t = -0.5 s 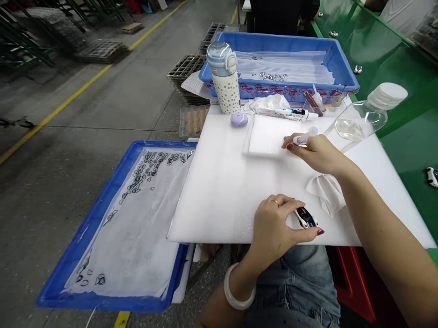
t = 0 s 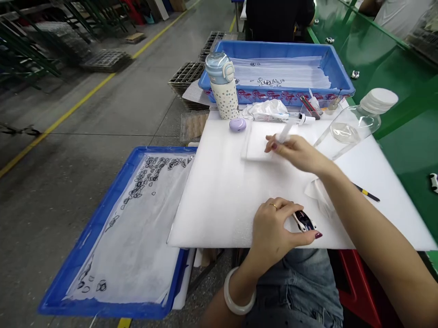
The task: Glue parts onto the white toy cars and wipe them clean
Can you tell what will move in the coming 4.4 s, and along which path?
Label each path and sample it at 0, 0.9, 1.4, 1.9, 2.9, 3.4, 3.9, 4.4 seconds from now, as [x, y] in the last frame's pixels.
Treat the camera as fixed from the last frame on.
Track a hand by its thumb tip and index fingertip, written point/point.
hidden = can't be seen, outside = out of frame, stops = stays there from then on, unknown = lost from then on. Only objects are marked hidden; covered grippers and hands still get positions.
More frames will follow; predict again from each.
white and black toy car: [434, 182] [434, 182] [434, 182] [434, 182] [434, 182] [434, 182] [434, 182] outside
clear glue syringe: [283, 134] [363, 215] [363, 218] [367, 222] [371, 226] [318, 164] [288, 130] [288, 130]
left hand: [319, 234]/[305, 209] [318, 228]/[304, 209] [318, 229]/[304, 209] [319, 228]/[305, 208] [319, 231]/[304, 206] [321, 236]/[305, 208] [311, 240]/[303, 211] [308, 237]/[305, 212]
right hand: [265, 145]/[265, 152] [353, 204]/[356, 232] [314, 218]/[355, 231] [322, 215]/[358, 233] [335, 212]/[362, 241] unknown

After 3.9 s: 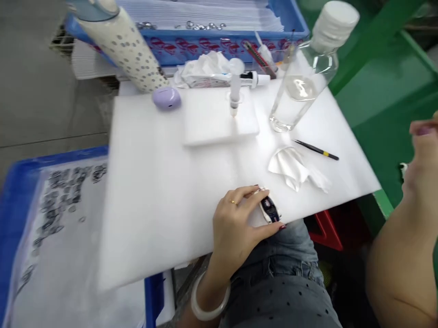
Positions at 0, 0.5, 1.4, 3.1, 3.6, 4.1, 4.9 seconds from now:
white and black toy car: [403, 169] [398, 150] [338, 141] [338, 141] [338, 141] [338, 141] hidden
black tweezers with yellow band: [318, 150] [318, 150] [299, 203] [332, 113] [343, 115] stops
white wiping cloth: [296, 169] [296, 169] [296, 169] [296, 169] [297, 170] [303, 210] [430, 111]
right hand: [411, 136]/[435, 130] [387, 145]/[407, 132] [315, 206]/[304, 203] [337, 116]/[328, 110] [298, 150]/[293, 147] [302, 177]/[299, 185] outside

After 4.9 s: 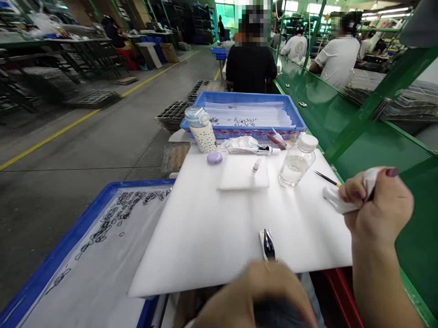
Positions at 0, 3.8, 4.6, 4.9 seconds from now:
white wiping cloth: [349, 193] hidden hidden [373, 198]

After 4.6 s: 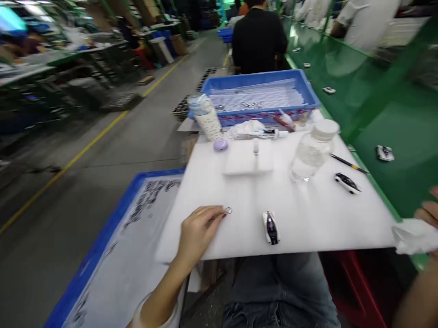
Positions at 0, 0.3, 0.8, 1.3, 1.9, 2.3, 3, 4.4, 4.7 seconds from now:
white and black toy car: [385, 154] [385, 154] [389, 165] [343, 190] stops
white wiping cloth: hidden [403, 182] [419, 196] [368, 190] [375, 184] [379, 180] [362, 216] [291, 233] [291, 234]
small black-rimmed window part: hidden hidden hidden [244, 239] [222, 238] [232, 227] [254, 234] hidden hidden
left hand: [222, 213]/[227, 212] [221, 225]/[235, 223] [232, 228]/[242, 229] [240, 242]/[242, 238] [223, 236]/[221, 228] [230, 227]/[231, 220] [254, 237]/[259, 229] [272, 236]/[274, 224] [269, 234]/[270, 220]

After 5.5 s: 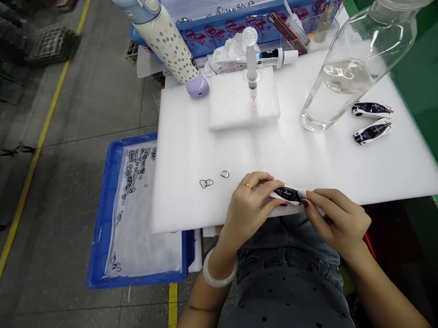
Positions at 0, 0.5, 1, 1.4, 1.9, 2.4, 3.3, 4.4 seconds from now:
white and black toy car: [288, 195] [288, 194] [288, 191] [345, 170] outside outside hidden hidden
white and black toy car: [372, 110] [372, 110] [372, 110] [372, 110] [370, 113] [266, 186] [283, 184] [283, 185]
clear glue syringe: [251, 64] [251, 64] [251, 64] [251, 64] [251, 64] [251, 64] [341, 168] [340, 175]
white wiping cloth: [303, 194] [298, 198] [341, 144] stops
left hand: [285, 196]/[282, 183] [283, 195]/[286, 186] [284, 193]/[286, 184] [269, 191]/[274, 183] [276, 195]/[283, 189] [271, 203]/[259, 164] [292, 194]/[276, 175] [289, 190]/[276, 176]
right hand: [309, 198]/[305, 196] [304, 200]/[297, 197] [297, 200]/[298, 194] [342, 177]/[349, 150] [365, 111]/[365, 106] [276, 184]/[265, 182] [319, 166]/[321, 204] [278, 184]/[318, 203]

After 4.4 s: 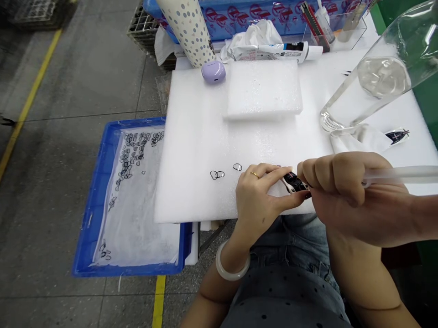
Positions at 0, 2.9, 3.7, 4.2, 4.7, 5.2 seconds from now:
clear glue syringe: [383, 176] [266, 51] stops
black tweezers with yellow band: [348, 73] hidden [379, 182] [375, 183] [375, 195] hidden
left hand: [307, 189]/[294, 173] [313, 198]/[293, 170] [314, 199]/[293, 170] [315, 198]/[294, 171] [314, 197]/[294, 171] [312, 201]/[292, 173]

